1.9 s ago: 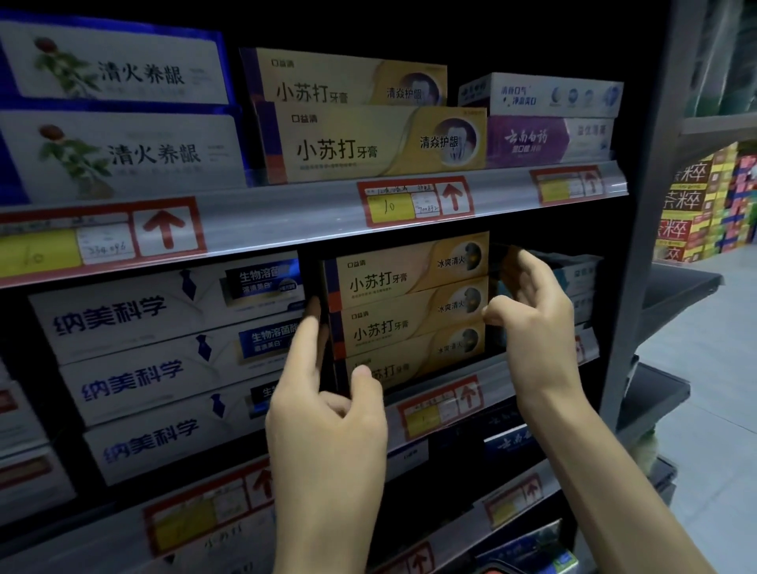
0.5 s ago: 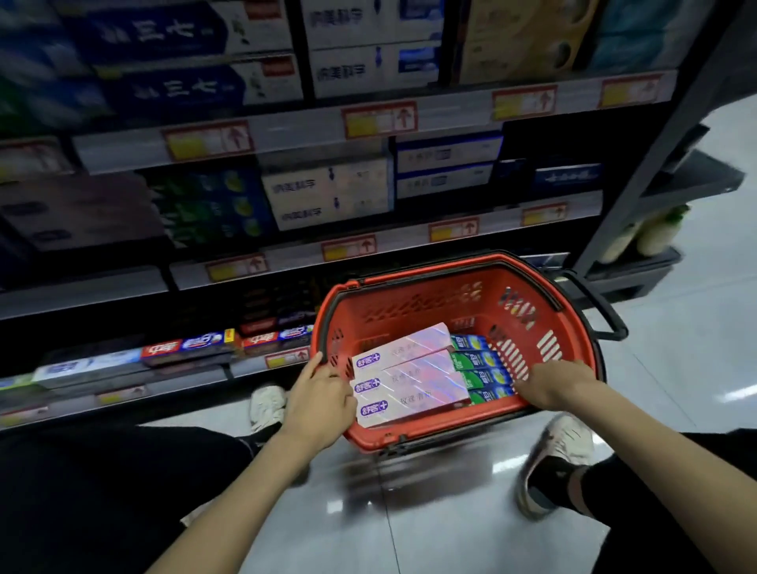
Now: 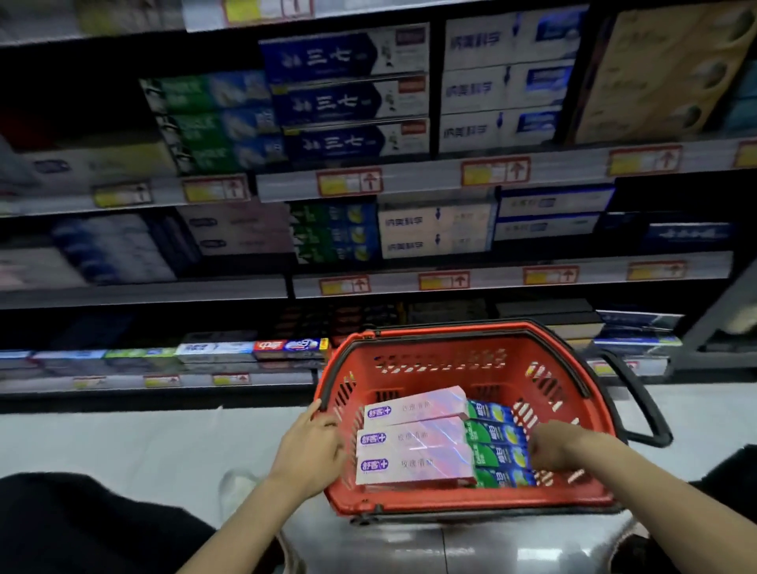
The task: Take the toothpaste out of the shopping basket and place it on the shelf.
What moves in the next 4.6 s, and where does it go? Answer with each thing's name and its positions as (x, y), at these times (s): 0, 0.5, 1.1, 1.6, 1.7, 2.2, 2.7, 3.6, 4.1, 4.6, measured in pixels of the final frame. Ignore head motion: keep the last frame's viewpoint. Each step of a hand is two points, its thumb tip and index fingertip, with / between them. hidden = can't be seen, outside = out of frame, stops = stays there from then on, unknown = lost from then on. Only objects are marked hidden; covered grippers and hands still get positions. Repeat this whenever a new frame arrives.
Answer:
red shopping basket: (467, 420) (341, 442) (318, 435) (308, 429) stops
pink toothpaste box: (414, 407) (414, 407) (414, 407) (414, 407) (414, 407) (289, 421) (276, 410) (270, 265) (262, 272) (256, 277)
left hand: (337, 449)/(331, 463) (197, 500)/(203, 506) (194, 482)/(204, 478) (253, 364)/(258, 372) (263, 352)/(269, 360) (248, 352)/(260, 356) (224, 350)/(235, 352) (160, 278)/(189, 278) (193, 293)/(198, 291) (186, 295)/(189, 291)
right hand: (537, 456)/(548, 457) (411, 435)/(423, 433) (389, 430)/(405, 429) (337, 400)/(339, 399) (336, 397)/(337, 397) (312, 410)/(338, 394) (292, 408)/(305, 399) (325, 251)/(316, 254) (329, 263)/(315, 256) (322, 270)/(310, 262)

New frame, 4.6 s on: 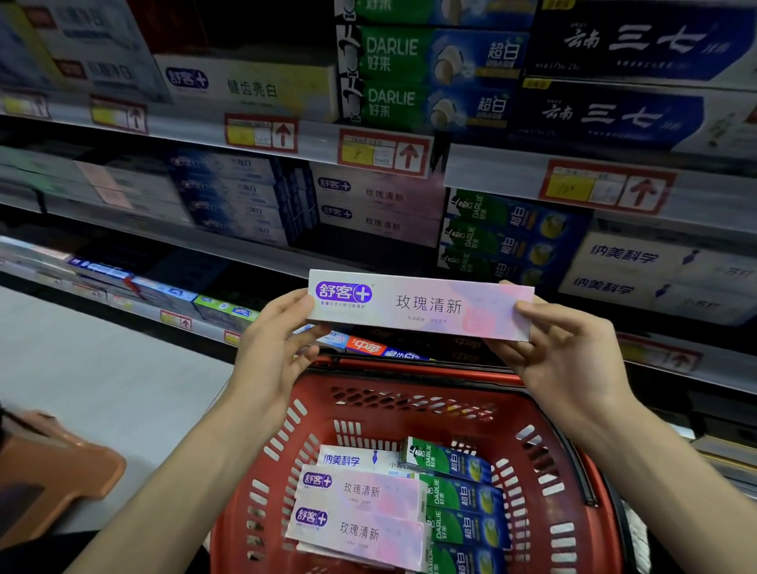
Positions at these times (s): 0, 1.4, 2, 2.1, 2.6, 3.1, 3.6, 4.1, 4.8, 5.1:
pink toothpaste box: (420, 304) (365, 243) (360, 240) (360, 240) (364, 235) stops
left hand: (313, 298)/(316, 290) (312, 258)/(295, 231) (345, 264)/(329, 246) (343, 263)/(327, 244) (346, 262)/(331, 248) (319, 243)/(298, 228) (329, 251)/(312, 230) (320, 254)/(306, 228) (321, 288)/(341, 284) (326, 321)/(353, 314)
right hand: (515, 315)/(496, 296) (409, 275)/(434, 246) (413, 283)/(413, 244) (402, 301)/(402, 261) (407, 300)/(416, 257) (400, 287)/(413, 236) (397, 291)/(411, 241) (402, 292)/(407, 250) (490, 360)/(482, 341) (518, 381)/(496, 364)

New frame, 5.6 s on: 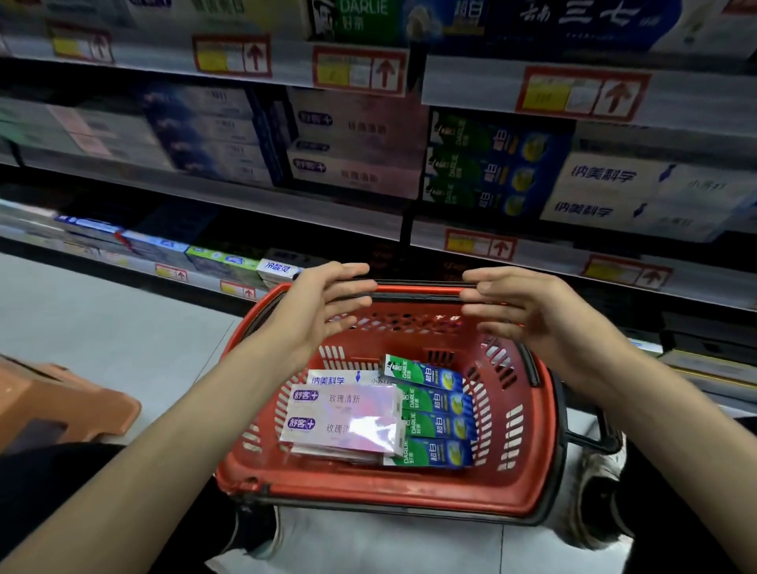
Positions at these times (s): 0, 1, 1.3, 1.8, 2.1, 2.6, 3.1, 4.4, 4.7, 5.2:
pink toothpaste box: (343, 399) (327, 399) (318, 392) (355, 326) (397, 273) (429, 229) (418, 228) (330, 189) (331, 145) (345, 126)
left hand: (347, 269)/(369, 269) (299, 218)/(323, 216) (280, 221)/(309, 217) (272, 213)/(304, 217) (285, 233)/(312, 243) (317, 217)/(344, 231) (320, 230)/(328, 240) (259, 186)/(270, 186) (281, 157)/(264, 128) (293, 153)/(285, 132)
right hand: (485, 290)/(465, 278) (371, 403)/(379, 410) (357, 393)/(381, 384) (416, 315)/(429, 307) (495, 273)/(486, 283) (529, 236)/(505, 247) (508, 241)/(485, 256) (402, 220)/(408, 188) (393, 188)/(423, 141) (404, 176)/(406, 134)

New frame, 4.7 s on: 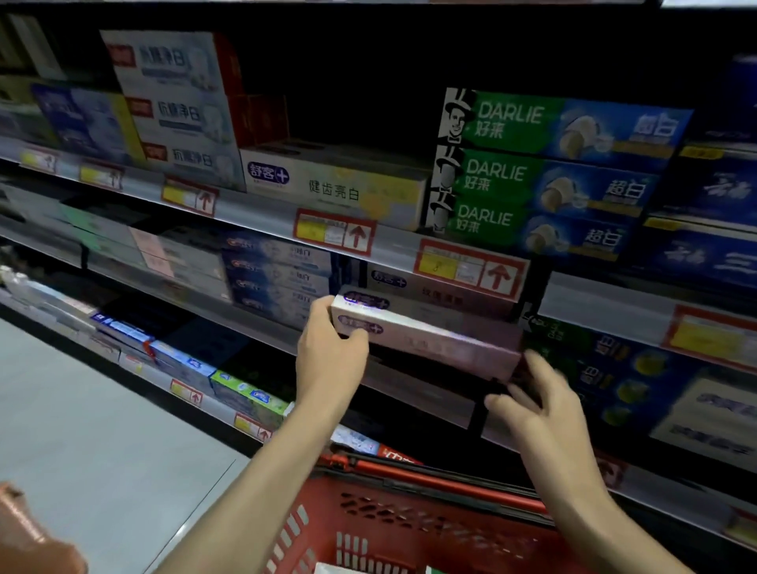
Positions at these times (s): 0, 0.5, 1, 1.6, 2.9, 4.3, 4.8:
pink toothpaste box: (426, 340) (435, 317) (436, 316) (432, 315) (431, 315) (427, 322) (427, 322)
left hand: (356, 328)/(343, 296) (365, 319)/(360, 295) (359, 326)/(365, 303) (363, 336)/(358, 294) (367, 336)/(366, 315) (376, 460)/(394, 441) (327, 478)/(361, 464)
right hand: (487, 392)/(521, 339) (496, 374)/(507, 334) (497, 382)/(509, 335) (479, 390)/(505, 332) (480, 397)/(488, 367) outside/(534, 524) outside

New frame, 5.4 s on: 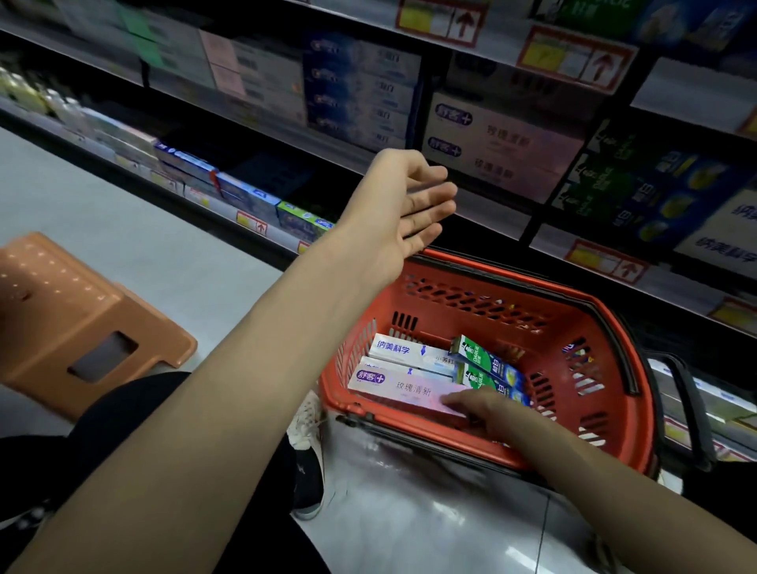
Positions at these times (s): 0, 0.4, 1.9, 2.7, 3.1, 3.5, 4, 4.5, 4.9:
pink toothpaste box: (409, 388) (409, 372) (527, 191) (525, 111) (534, 87) (522, 88) (524, 96) stops
left hand: (432, 180)/(449, 175) (438, 189)/(453, 186) (434, 164)/(440, 173) (439, 103)/(436, 80) (437, 92)/(454, 62) (431, 97)/(438, 77) (438, 105)/(441, 80) (436, 117)/(446, 80) (434, 122)/(440, 89)
right hand: (441, 408)/(456, 408) (430, 367)/(445, 378) (619, 192)/(623, 181) (577, 146)/(608, 114) (580, 137)/(597, 107) (556, 142)/(577, 104) (564, 146)/(571, 122) (557, 161)/(564, 134) (558, 162)/(565, 133)

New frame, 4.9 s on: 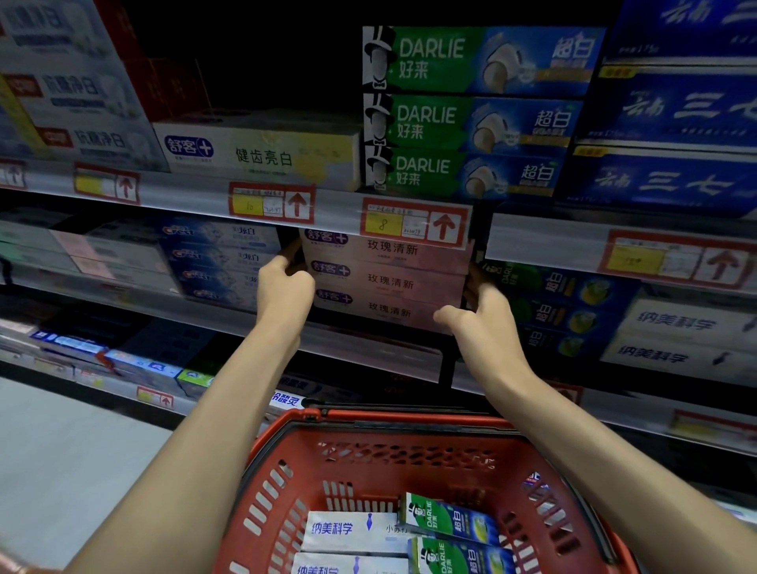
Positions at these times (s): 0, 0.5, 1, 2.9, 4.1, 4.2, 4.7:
red shopping basket: (420, 503) (420, 503) (420, 503) outside outside outside outside
green and blue Darlie toothpaste box: (451, 520) (451, 520) (451, 520) (451, 520) (532, 560) (536, 553) (599, 450)
left hand: (302, 289)/(306, 252) (308, 292)/(304, 250) (332, 327)/(338, 297) outside (531, 546)/(507, 549) (533, 531)/(511, 529) (581, 452)/(541, 419)
right hand: (440, 314)/(438, 281) (445, 313)/(450, 281) (527, 382)/(533, 321) outside (748, 550)/(696, 517) (736, 557)/(700, 517) (706, 499)/(700, 453)

